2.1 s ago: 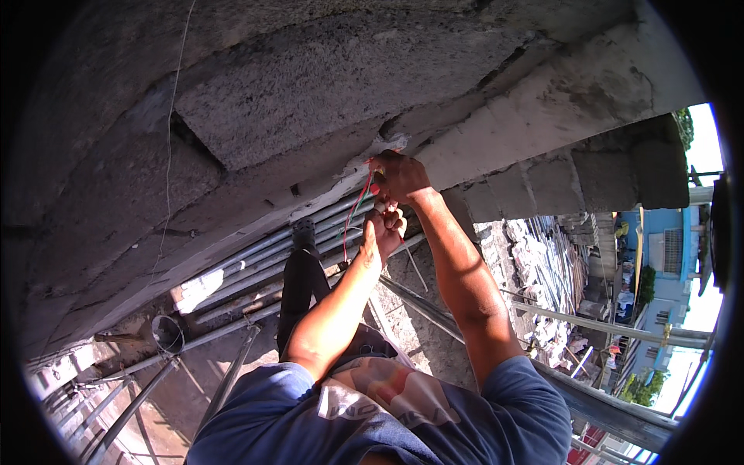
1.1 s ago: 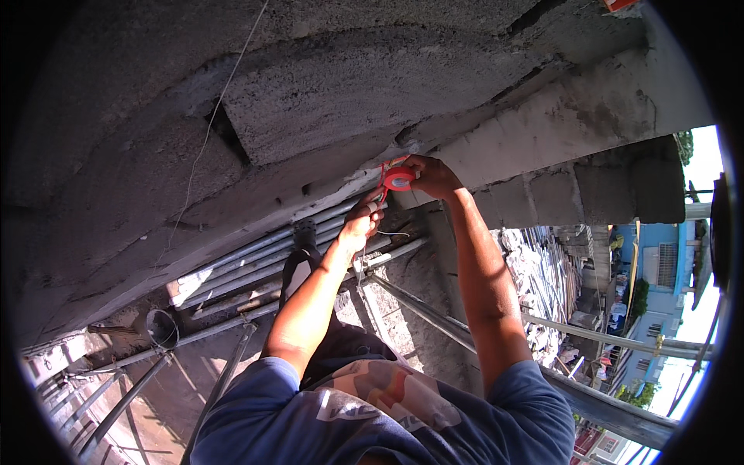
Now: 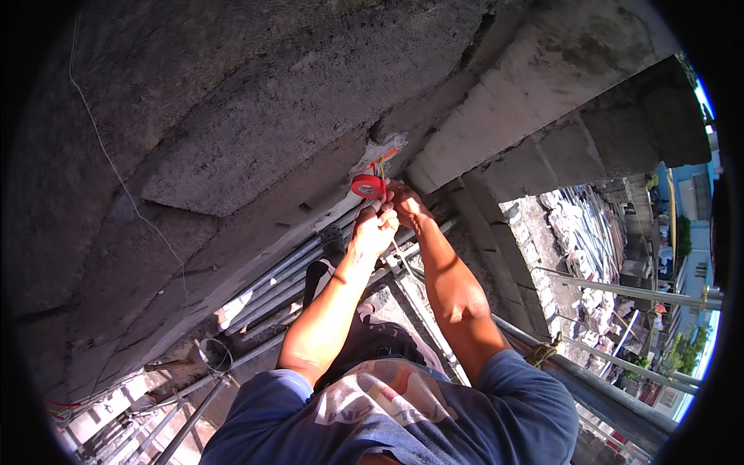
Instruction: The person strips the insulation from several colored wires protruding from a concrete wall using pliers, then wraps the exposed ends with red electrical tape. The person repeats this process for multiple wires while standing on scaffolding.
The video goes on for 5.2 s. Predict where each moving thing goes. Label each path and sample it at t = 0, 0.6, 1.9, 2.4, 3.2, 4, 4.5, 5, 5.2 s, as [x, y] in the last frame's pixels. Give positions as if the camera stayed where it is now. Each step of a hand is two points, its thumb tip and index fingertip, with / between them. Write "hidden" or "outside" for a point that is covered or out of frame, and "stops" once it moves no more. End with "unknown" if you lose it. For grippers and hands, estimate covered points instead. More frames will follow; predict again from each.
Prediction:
red electrical tape roll: [369, 186] [384, 188] [374, 191] [390, 208] [384, 196] [360, 203] [381, 207] [366, 207] [359, 202]
left hand: [380, 193]/[388, 192] [378, 205]/[373, 195] [374, 207]/[369, 191] [370, 204]/[372, 202] [371, 209]/[370, 195] [373, 215]/[370, 218] [369, 213]/[366, 202] [373, 213]/[372, 219] [371, 216]/[370, 214]
right hand: [384, 186]/[377, 188] [380, 169]/[383, 180] [398, 183]/[392, 184] [391, 198]/[384, 203] [383, 189]/[385, 192] [379, 205]/[374, 201] [378, 202]/[386, 205] [384, 211]/[376, 211] [383, 209]/[373, 205]

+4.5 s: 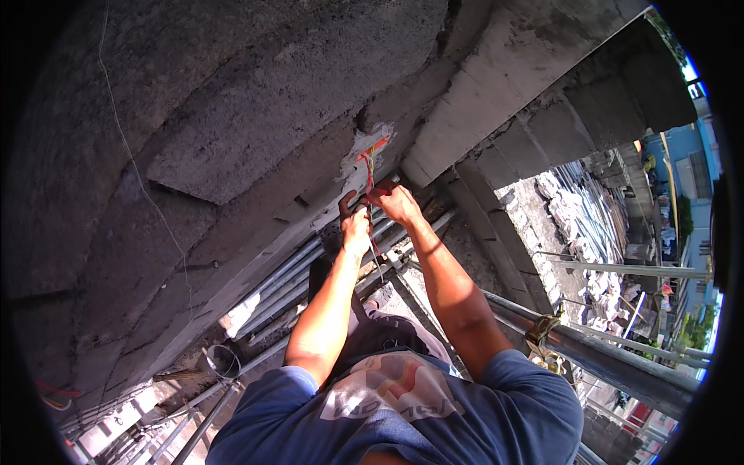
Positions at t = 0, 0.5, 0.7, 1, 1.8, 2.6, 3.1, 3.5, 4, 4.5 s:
red electrical tape roll: [375, 198] [361, 199] [354, 195] [375, 194] [353, 198] [355, 198] [344, 184] [388, 186] [357, 184] [378, 171]
bunch of red, green and white wires: [370, 188] [370, 189] [371, 191] [369, 185] [368, 191] [366, 190] [365, 208] [368, 191] stops
left hand: [364, 204]/[361, 194] [368, 205]/[367, 211] [366, 208]/[366, 206] [364, 208]/[358, 191] [364, 209]/[363, 215] [360, 210]/[359, 212] [355, 204]/[357, 200] [356, 200]/[359, 205] [363, 201]/[364, 211] [359, 203]/[363, 194]
right hand: [372, 193]/[380, 196] [378, 202]/[371, 202] [378, 200]/[368, 197] [377, 186]/[378, 189] [368, 205]/[362, 206] [372, 203]/[368, 189] [341, 193]/[352, 186] [385, 192]/[387, 182] [377, 182]/[370, 171] [376, 180]/[379, 168]

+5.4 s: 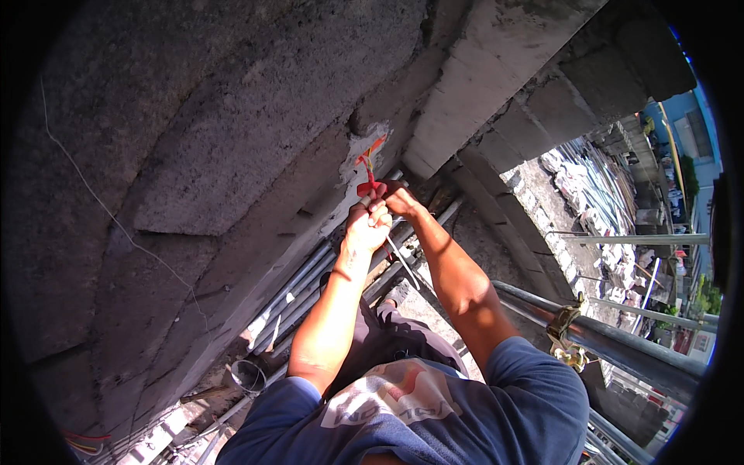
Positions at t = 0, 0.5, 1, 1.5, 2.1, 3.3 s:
red electrical tape roll: [367, 188] [352, 182] [386, 180] [359, 179] [378, 185] [391, 185]
bunch of red, green and white wires: [371, 178] [379, 202] [371, 181] [377, 189] [370, 170] [369, 179]
right hand: [371, 198]/[366, 190] [359, 187]/[357, 172] [379, 185]/[376, 189] [379, 168]/[377, 153] [382, 191]/[377, 195] [377, 161]/[381, 185]

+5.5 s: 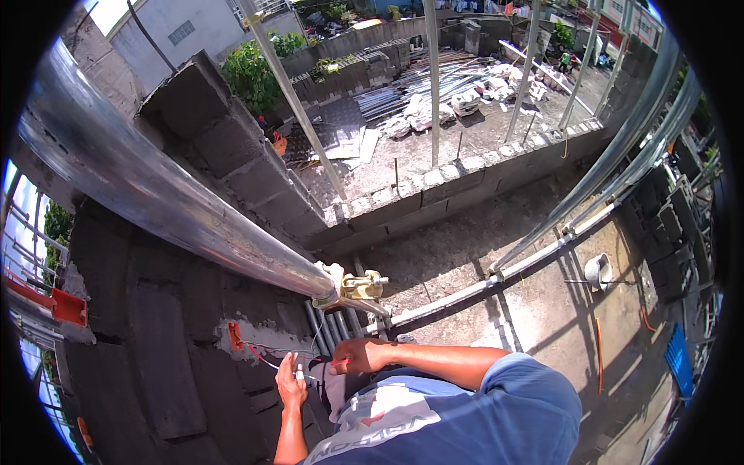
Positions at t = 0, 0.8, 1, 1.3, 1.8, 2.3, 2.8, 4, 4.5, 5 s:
red electrical tape roll: hidden [356, 360] [355, 361] [361, 364] [367, 366] [384, 353] [406, 363] hidden hidden hidden
left hand: [299, 366]/[293, 353] [347, 367]/[345, 361] [347, 370]/[344, 363] [352, 373]/[349, 367] [357, 371]/[356, 366] [423, 406]/[449, 396] unknown
right hand: [336, 372]/[345, 366] [356, 378]/[358, 360] [359, 381]/[362, 363] [362, 382]/[369, 366] [369, 382]/[379, 364] [382, 364]/[386, 354] [392, 383]/[398, 367] [408, 363]/[411, 350] [442, 350]/[454, 349] [443, 360]/[453, 360]

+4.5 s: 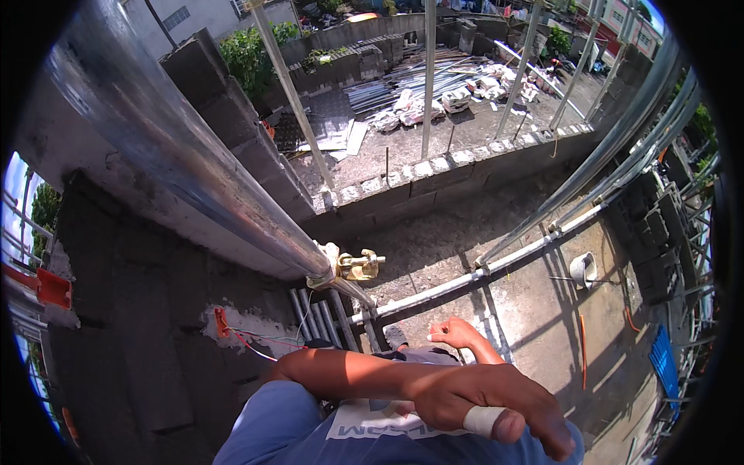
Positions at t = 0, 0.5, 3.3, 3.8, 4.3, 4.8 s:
red electrical tape roll: hidden hidden hidden hidden [379, 346] [349, 349]
left hand: [517, 426]/[538, 446] [596, 448]/outside unknown
right hand: [431, 338]/[442, 338] [432, 348]/[442, 349] [439, 344]/[442, 342] [435, 350]/[440, 349] [377, 351]/[389, 341] [350, 360]/[356, 347]

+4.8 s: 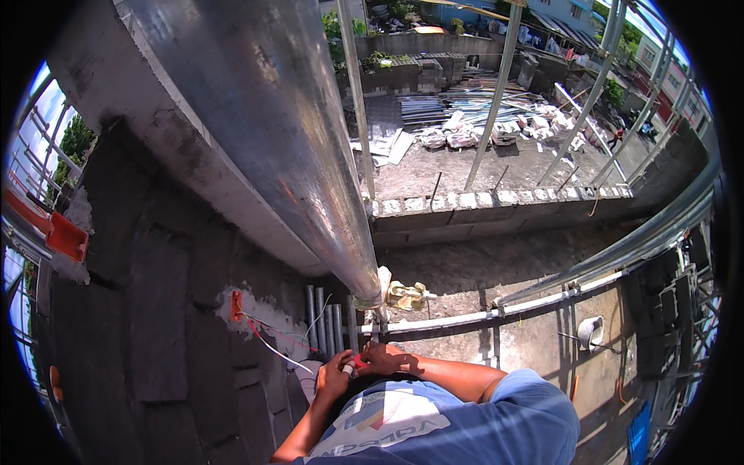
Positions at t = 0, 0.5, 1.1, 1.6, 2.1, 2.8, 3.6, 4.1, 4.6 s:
red electrical tape roll: [359, 363] [358, 364] [352, 366] [394, 353] [406, 353] [307, 319] [312, 309] [307, 311] [303, 329]
bunch of red, green and white wires: [273, 338] [273, 338] [273, 338] [273, 338] [273, 338] [260, 329] stops
left hand: [353, 363]/[350, 353] [348, 366]/[347, 351] [347, 372]/[342, 364] [320, 359]/[321, 345] [309, 359]/[316, 355] [296, 320]/[292, 312] [297, 327]/[297, 323] [289, 329]/[290, 327] [291, 330]/[294, 322]
right hand: [358, 374]/[366, 362] [360, 377]/[363, 365] [354, 380]/[365, 370] [389, 365]/[400, 354] [399, 359]/[414, 352] [304, 332]/[323, 331] [317, 322]/[314, 311] [328, 322]/[308, 310] [297, 336]/[310, 336]

